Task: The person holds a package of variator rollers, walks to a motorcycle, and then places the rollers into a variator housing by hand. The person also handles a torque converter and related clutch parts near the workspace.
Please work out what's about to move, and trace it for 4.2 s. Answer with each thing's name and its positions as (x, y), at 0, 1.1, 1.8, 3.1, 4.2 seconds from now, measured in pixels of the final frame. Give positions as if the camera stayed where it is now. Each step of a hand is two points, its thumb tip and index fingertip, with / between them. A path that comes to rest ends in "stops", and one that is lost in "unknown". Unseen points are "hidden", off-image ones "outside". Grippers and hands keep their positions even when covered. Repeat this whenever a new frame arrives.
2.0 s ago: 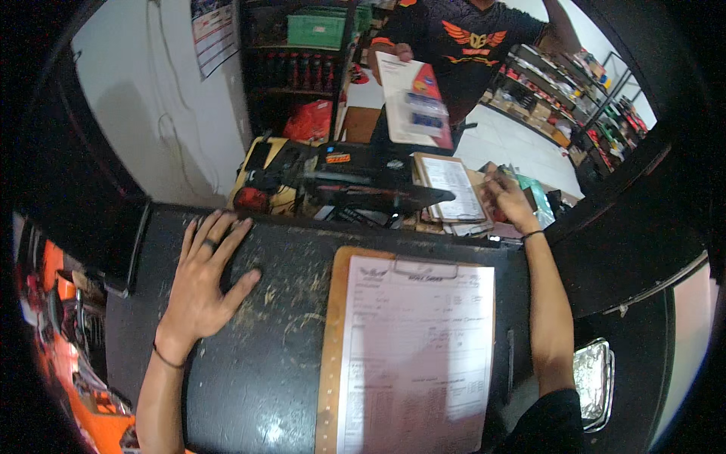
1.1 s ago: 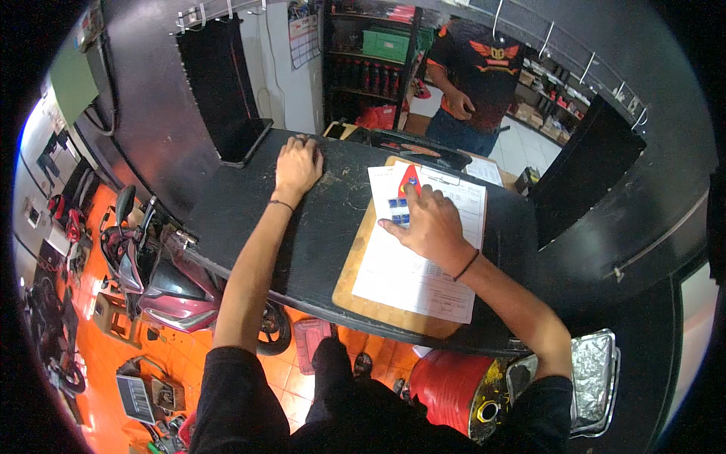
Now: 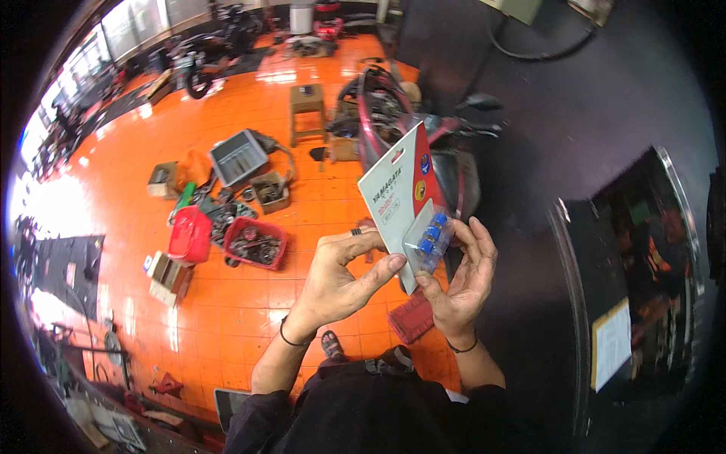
Yamagata roller set blister package: (408, 207) (206, 269) (118, 314) (65, 226) (67, 166)
left hand: (403, 260)/(400, 249) (191, 277)/(173, 269) (96, 296)/(91, 296) (58, 220)/(58, 220) (59, 162)/(60, 162)
right hand: (413, 276)/(475, 219) (190, 258)/(187, 272) (98, 305)/(107, 311) (52, 221)/(53, 227) (59, 161)/(58, 164)

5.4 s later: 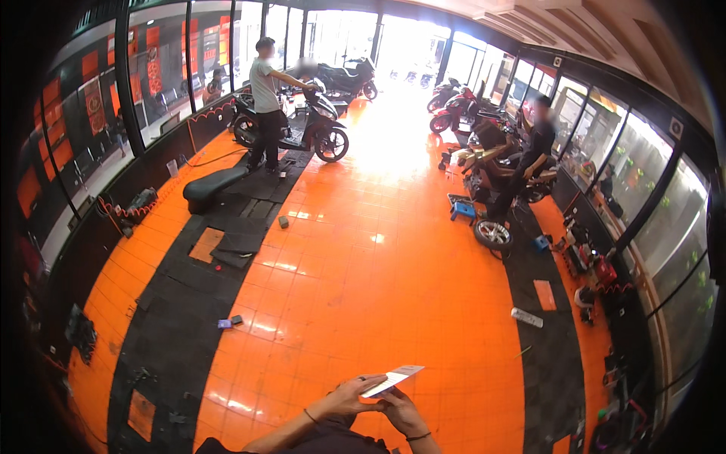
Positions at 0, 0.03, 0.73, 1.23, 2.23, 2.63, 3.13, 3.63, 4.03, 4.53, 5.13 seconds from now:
Yamagata roller set blister package: (391, 381) (398, 370) (429, 221) (407, 161) (334, 134) (347, 107) (349, 114) (354, 121) (317, 92) (304, 92) (288, 105)
left hand: (384, 405)/(389, 378) (388, 396)/(394, 367) (431, 217)/(430, 220) (408, 159)/(411, 164) (339, 134)/(336, 139) (348, 107)/(347, 109) (352, 113)/(352, 116) (355, 118)/(357, 123) (320, 90)/(320, 94) (307, 90)/(304, 92) (291, 106)/(286, 107)
right hand: (386, 393)/(380, 386) (391, 382)/(386, 375) (427, 226)/(428, 226) (412, 164)/(410, 166) (395, 162)/(393, 166) (384, 150)/(385, 156) (390, 122)/(390, 129) (379, 111)/(381, 114) (341, 93)/(341, 96) (296, 91)/(297, 93) (288, 97)/(288, 98)

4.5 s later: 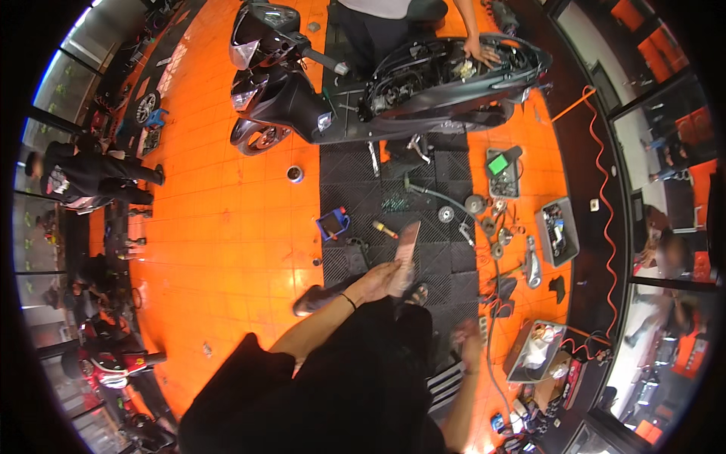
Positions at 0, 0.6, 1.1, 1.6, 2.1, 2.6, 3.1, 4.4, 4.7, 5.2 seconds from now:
Yamagata roller set blister package: (404, 257) (446, 210) (416, 199) (399, 179) (422, 178) (424, 178) (405, 181) (413, 227) (390, 247) (326, 286)
left hand: (393, 271)/(408, 268) (430, 202)/(448, 202) (404, 200)/(413, 196) (408, 185)/(398, 179) (423, 188)/(424, 180) (427, 185)/(410, 177) (419, 185)/(399, 180) (415, 235)/(393, 209) (395, 266)/(374, 242) (322, 303)/(305, 289)
right hand: (468, 327)/(464, 324) (466, 232)/(463, 225) (418, 214)/(422, 214) (405, 190)/(395, 182) (431, 184)/(428, 178) (438, 181)/(437, 174) (423, 193)/(422, 185) (425, 236)/(420, 226) (401, 253)/(391, 248) (332, 288)/(324, 285)

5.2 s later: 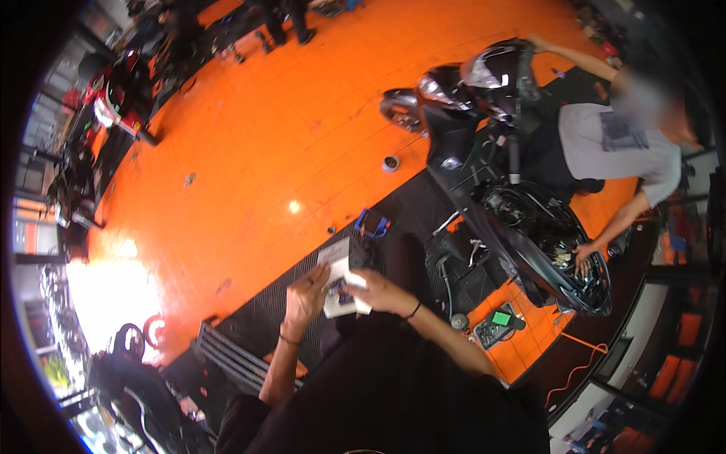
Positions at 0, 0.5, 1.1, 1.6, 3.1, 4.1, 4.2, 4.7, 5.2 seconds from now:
Yamagata roller set blister package: (341, 280) (329, 139) (318, 27) outside outside outside outside outside outside
left hand: (326, 286)/(327, 268) (321, 132)/(322, 130) (313, 32)/(303, 24) outside outside outside outside outside outside
right hand: (345, 287)/(340, 278) (337, 137)/(326, 136) (321, 25)/(319, 26) outside outside outside outside outside outside

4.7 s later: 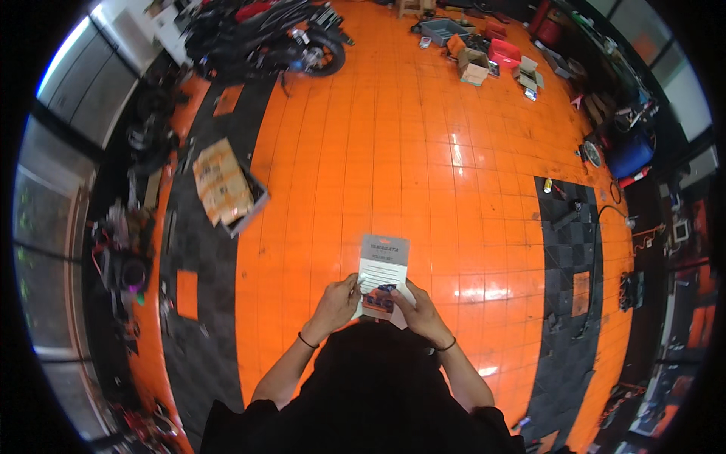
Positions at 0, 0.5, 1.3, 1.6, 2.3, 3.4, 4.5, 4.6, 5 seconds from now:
Yamagata roller set blister package: (381, 278) (383, 102) (388, 4) outside outside stops
left hand: (359, 287)/(359, 281) (373, 109)/(370, 110) (384, 6)/(386, 5) outside outside stops
right hand: (392, 290)/(386, 280) (393, 97)/(388, 102) (393, 1)/(391, 6) outside outside (405, 1)/(408, 3) outside stops

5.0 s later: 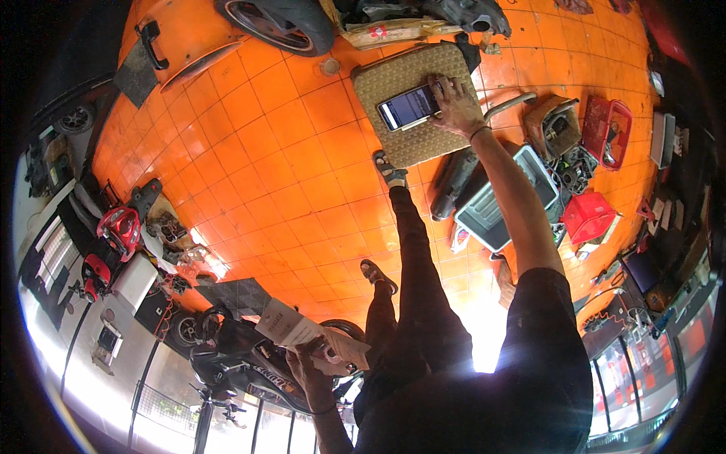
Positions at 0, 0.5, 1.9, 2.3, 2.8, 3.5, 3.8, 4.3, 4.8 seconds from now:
Yamagata roller set blister package: (310, 337) (310, 340) (309, 340) (311, 340) (311, 338) (314, 338) (319, 331) (326, 334) (313, 346)
left hand: (301, 346)/(296, 336) (292, 346)/(296, 338) (290, 346)/(294, 337) (314, 350)/(302, 340) (295, 343)/(295, 335) (301, 346)/(299, 337) (306, 342)/(305, 328) (311, 341)/(313, 328) (310, 360)/(317, 344)
right hand: (432, 119)/(435, 81) (437, 117)/(433, 79) (434, 114)/(436, 78) (438, 116)/(432, 75) (437, 114)/(433, 75) (439, 116)/(435, 77) (440, 115)/(434, 75) (443, 114)/(437, 73) (421, 149)/(426, 116)

